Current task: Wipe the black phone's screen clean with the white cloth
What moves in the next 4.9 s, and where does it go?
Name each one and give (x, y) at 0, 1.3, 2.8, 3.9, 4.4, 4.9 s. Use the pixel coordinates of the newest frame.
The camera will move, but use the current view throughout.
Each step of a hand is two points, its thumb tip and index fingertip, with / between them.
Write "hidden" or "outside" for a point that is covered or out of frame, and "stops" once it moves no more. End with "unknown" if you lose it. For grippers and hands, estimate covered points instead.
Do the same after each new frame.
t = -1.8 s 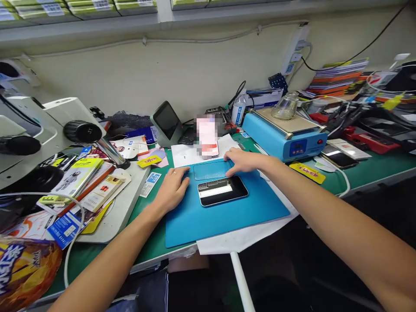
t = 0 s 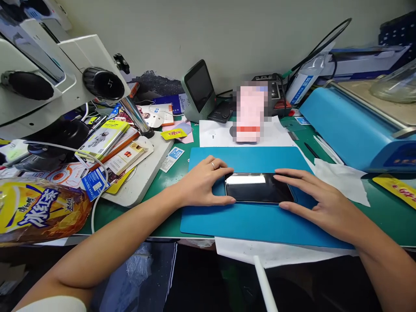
white cloth: (342, 180) (342, 180) (342, 180) (342, 180) (342, 180) (333, 180)
clear glass screen protector: (259, 186) (257, 188) (260, 189) (260, 193) (263, 194) (266, 195)
right hand: (281, 202)/(271, 177) (278, 201)/(267, 179) (287, 203)/(273, 173) (285, 199)/(273, 173) (326, 186)/(321, 171) (337, 182)/(335, 184)

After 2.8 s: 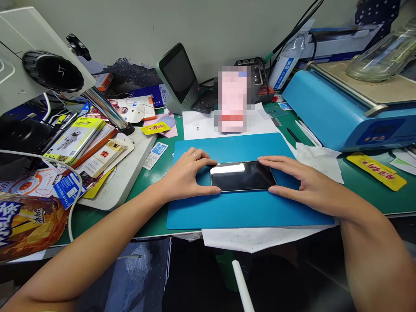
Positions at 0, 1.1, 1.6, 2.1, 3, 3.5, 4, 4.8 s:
white cloth: (320, 161) (320, 161) (320, 161) (314, 161) (239, 175) (265, 173) (263, 172) (269, 172)
left hand: (221, 192)/(219, 165) (222, 193)/(220, 166) (221, 192)/(220, 165) (221, 192)/(220, 165) (221, 193)/(220, 165) (221, 201)/(223, 165) unknown
right hand: (271, 187)/(258, 159) (269, 184)/(257, 159) (306, 167)/(302, 152) (317, 162)/(315, 164) (243, 186)/(235, 179) (270, 184)/(259, 177) (267, 184)/(258, 177) (270, 187)/(260, 177)

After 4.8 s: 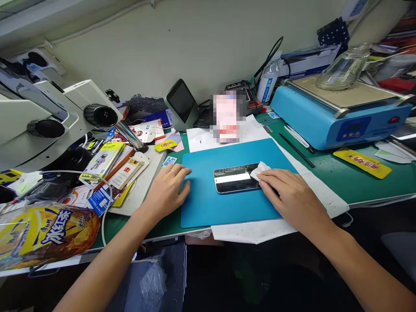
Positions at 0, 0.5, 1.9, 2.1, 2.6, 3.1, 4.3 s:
white cloth: (260, 172) (234, 167) (264, 169) (264, 168) (271, 174) (239, 178) (258, 165)
left hand: (191, 181)/(193, 172) (229, 195)/(220, 171) (228, 193)/(221, 172) stops
right hand: (263, 184)/(254, 177) (230, 182)/(226, 178) (256, 190)/(256, 172) (258, 193)/(256, 171) (273, 209)/(264, 178) (237, 212)/(233, 186) (251, 187)/(252, 164)

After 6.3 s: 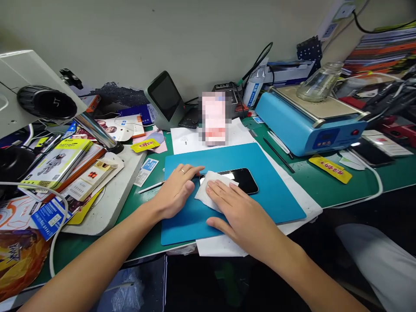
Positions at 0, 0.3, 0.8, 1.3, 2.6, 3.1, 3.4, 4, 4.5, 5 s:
white cloth: (213, 188) (241, 176) (244, 174) (243, 174) (234, 180) (229, 180) (221, 173) (215, 178) (222, 187) (266, 174)
left hand: (194, 181)/(207, 169) (212, 197)/(208, 175) (212, 201)/(208, 175) stops
right hand: (208, 217)/(206, 186) (235, 199)/(235, 173) (237, 198)/(239, 173) (238, 195)/(240, 171) (229, 204)/(228, 178) (225, 201)/(223, 179) (216, 195)/(216, 173) (210, 197)/(209, 175) (221, 209)/(216, 185) (275, 175)/(267, 173)

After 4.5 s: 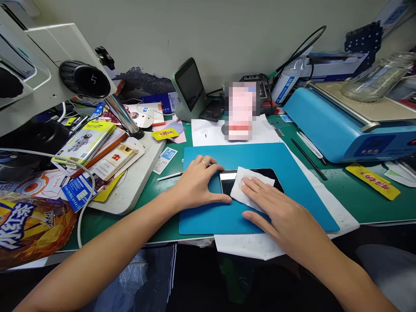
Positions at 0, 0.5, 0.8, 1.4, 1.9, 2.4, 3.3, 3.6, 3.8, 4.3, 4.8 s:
white cloth: (248, 186) (299, 179) (297, 178) (309, 182) stops
clear glass screen protector: (263, 178) (263, 178) (263, 178) (233, 180) (230, 181) (231, 180) (266, 178) (266, 178) (265, 178) (268, 179) (270, 180)
left hand: (233, 202)/(225, 172) (234, 200)/(226, 172) (235, 199)/(227, 173) (234, 201)/(229, 169) (233, 201)/(225, 171) (235, 200)/(227, 157) (236, 199)/(228, 162) (235, 199)/(228, 162) (234, 199)/(229, 163) (236, 199)/(229, 164) (237, 200)/(229, 167)
right hand: (244, 210)/(239, 183) (313, 181)/(301, 177) (308, 183)/(296, 173) (222, 193)/(219, 173) (214, 191)/(217, 170) (215, 193)/(217, 169) (209, 203)/(219, 175) (209, 203)/(218, 174) (209, 203)/(218, 173) (209, 198)/(220, 175) (209, 201)/(221, 175)

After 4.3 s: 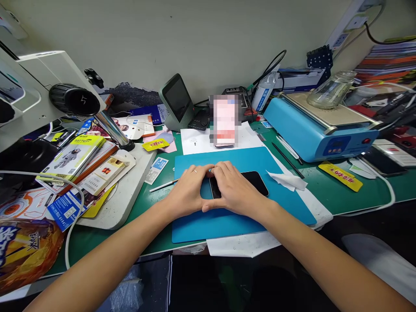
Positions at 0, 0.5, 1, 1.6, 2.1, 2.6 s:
clear glass screen protector: (250, 181) (252, 182) (253, 183) (235, 186) (233, 172) (232, 164)
left hand: (224, 202)/(216, 169) (225, 203)/(216, 172) (228, 206)/(214, 180) (226, 203)/(216, 180) (218, 183)/(215, 172) (226, 202)/(216, 174)
right hand: (199, 203)/(209, 180) (199, 206)/(210, 180) (199, 207)/(211, 182) (239, 207)/(235, 178) (259, 167)/(248, 166) (278, 175)/(275, 169)

